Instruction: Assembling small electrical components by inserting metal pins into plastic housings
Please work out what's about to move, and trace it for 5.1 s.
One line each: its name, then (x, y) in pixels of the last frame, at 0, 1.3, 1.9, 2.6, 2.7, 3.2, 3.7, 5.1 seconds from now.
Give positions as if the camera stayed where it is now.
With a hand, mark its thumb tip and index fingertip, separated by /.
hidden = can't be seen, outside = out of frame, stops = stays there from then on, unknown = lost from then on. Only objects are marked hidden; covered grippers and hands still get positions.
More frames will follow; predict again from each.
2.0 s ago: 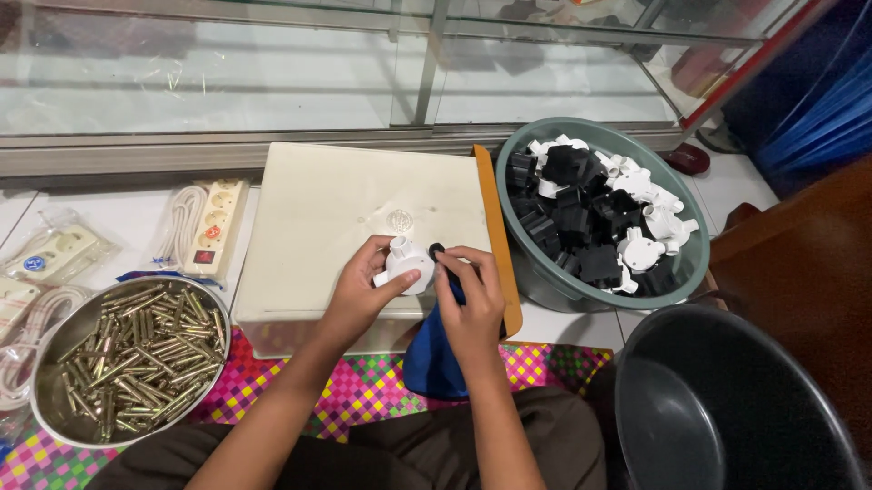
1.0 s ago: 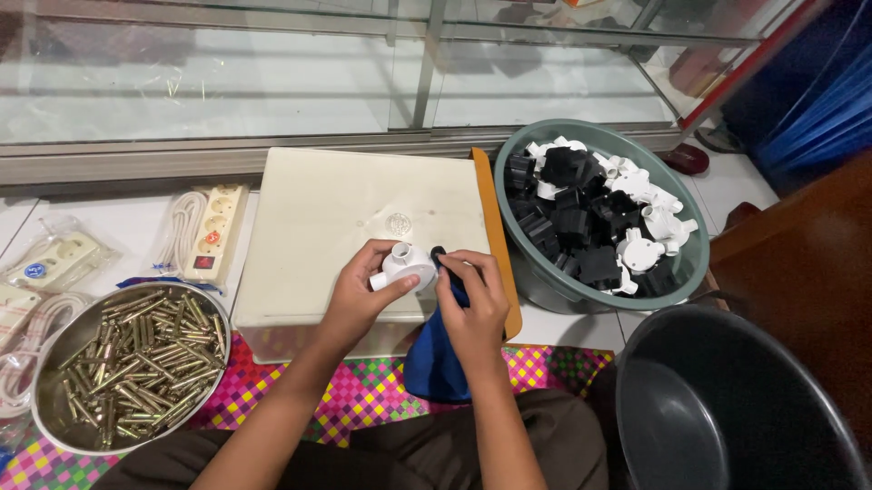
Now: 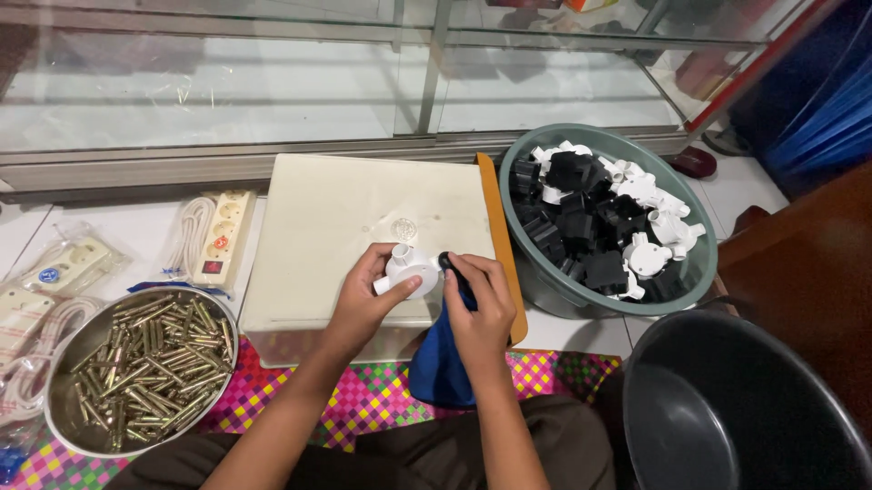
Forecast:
left hand: (417, 280)/(408, 253) (415, 270)/(406, 255) (406, 268)/(395, 232) (428, 296)/(411, 238) (428, 296)/(410, 237) (429, 296)/(413, 238) (429, 299)/(414, 241) (431, 302)/(417, 245)

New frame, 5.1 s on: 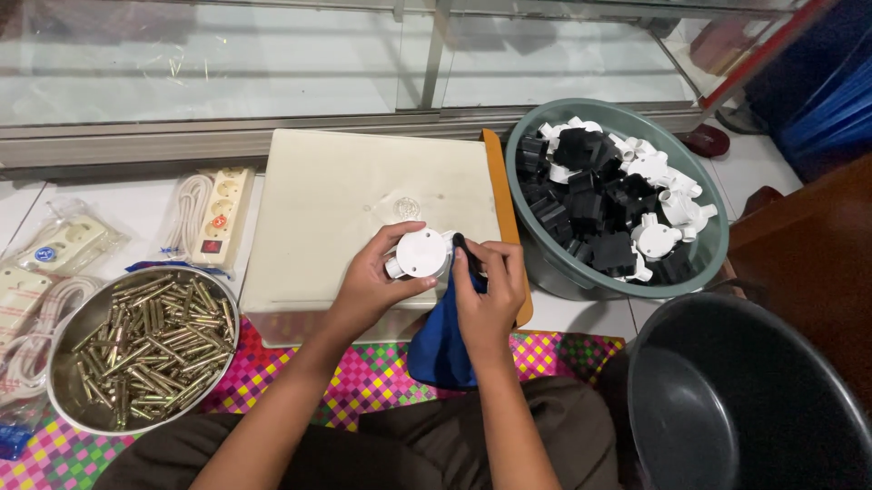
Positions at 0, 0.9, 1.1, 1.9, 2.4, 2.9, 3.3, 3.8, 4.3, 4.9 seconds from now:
left hand: (435, 284)/(421, 224) (439, 290)/(424, 226) (437, 290)/(422, 225) (429, 267)/(426, 239) (433, 270)/(427, 246) (430, 267)/(419, 237) stops

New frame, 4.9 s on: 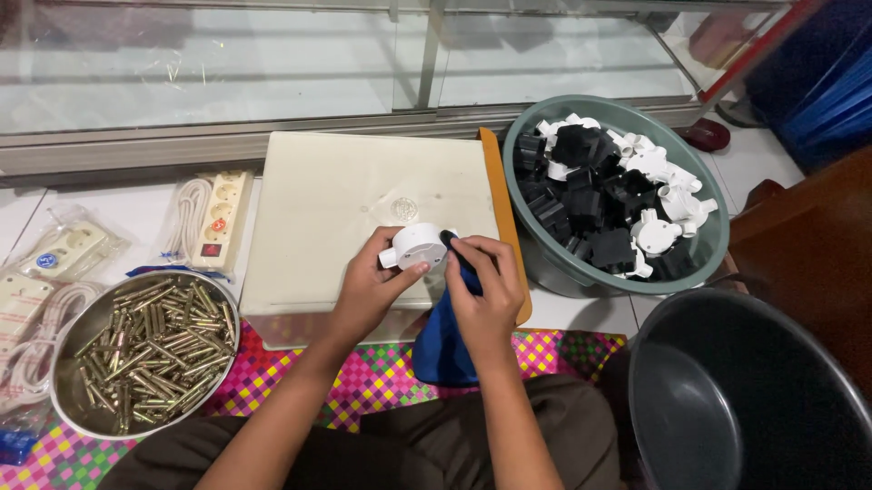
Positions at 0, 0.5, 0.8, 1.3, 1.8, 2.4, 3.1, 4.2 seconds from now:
right hand: (454, 249)/(452, 241) (466, 248)/(469, 239) (458, 248)/(460, 241) (462, 245)/(467, 238) (468, 245)/(471, 238) (462, 245)/(467, 237) (472, 245)/(475, 233) (455, 247)/(460, 244)

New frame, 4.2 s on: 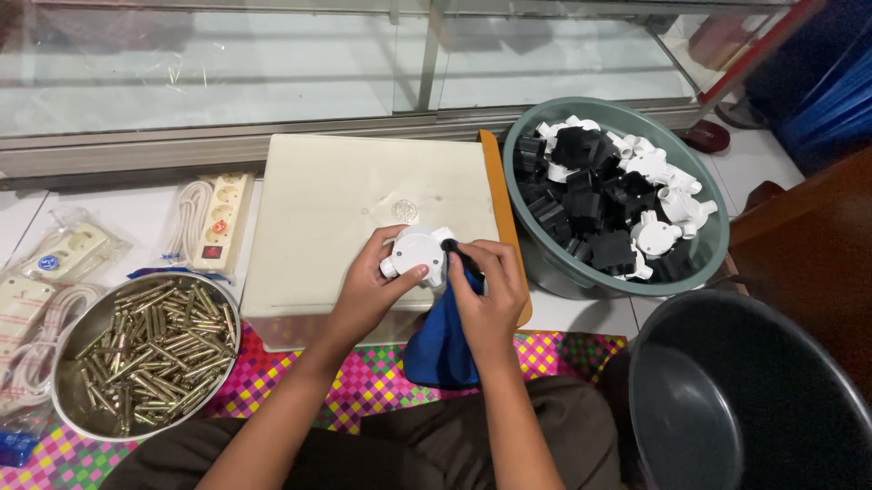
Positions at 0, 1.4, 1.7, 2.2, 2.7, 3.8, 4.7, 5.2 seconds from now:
left hand: (426, 270)/(413, 231) (425, 270)/(415, 221) (421, 267)/(412, 228) (419, 264)/(408, 230) (416, 261)/(412, 226) (410, 258)/(409, 225) (422, 273)/(407, 225) (426, 281)/(409, 228)

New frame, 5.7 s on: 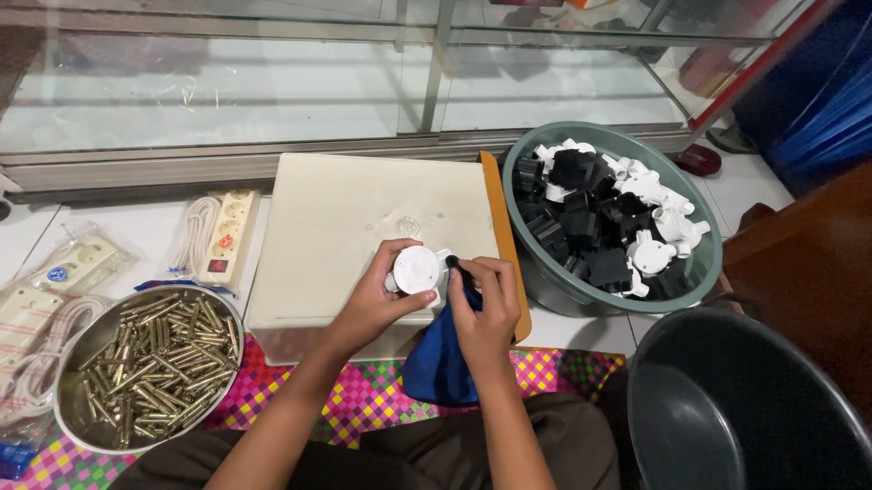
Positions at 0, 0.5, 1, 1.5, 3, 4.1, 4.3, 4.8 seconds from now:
left hand: (433, 296)/(417, 244) (431, 297)/(417, 246) (430, 293)/(413, 245) (433, 300)/(417, 246) (406, 275)/(426, 246) (414, 284)/(428, 254) (419, 288)/(428, 252) (412, 288)/(423, 244)
right hand: (457, 266)/(461, 263) (464, 266)/(464, 260) (447, 270)/(447, 262) (453, 269)/(455, 260) (445, 272)/(443, 266) (460, 268)/(458, 261) stops

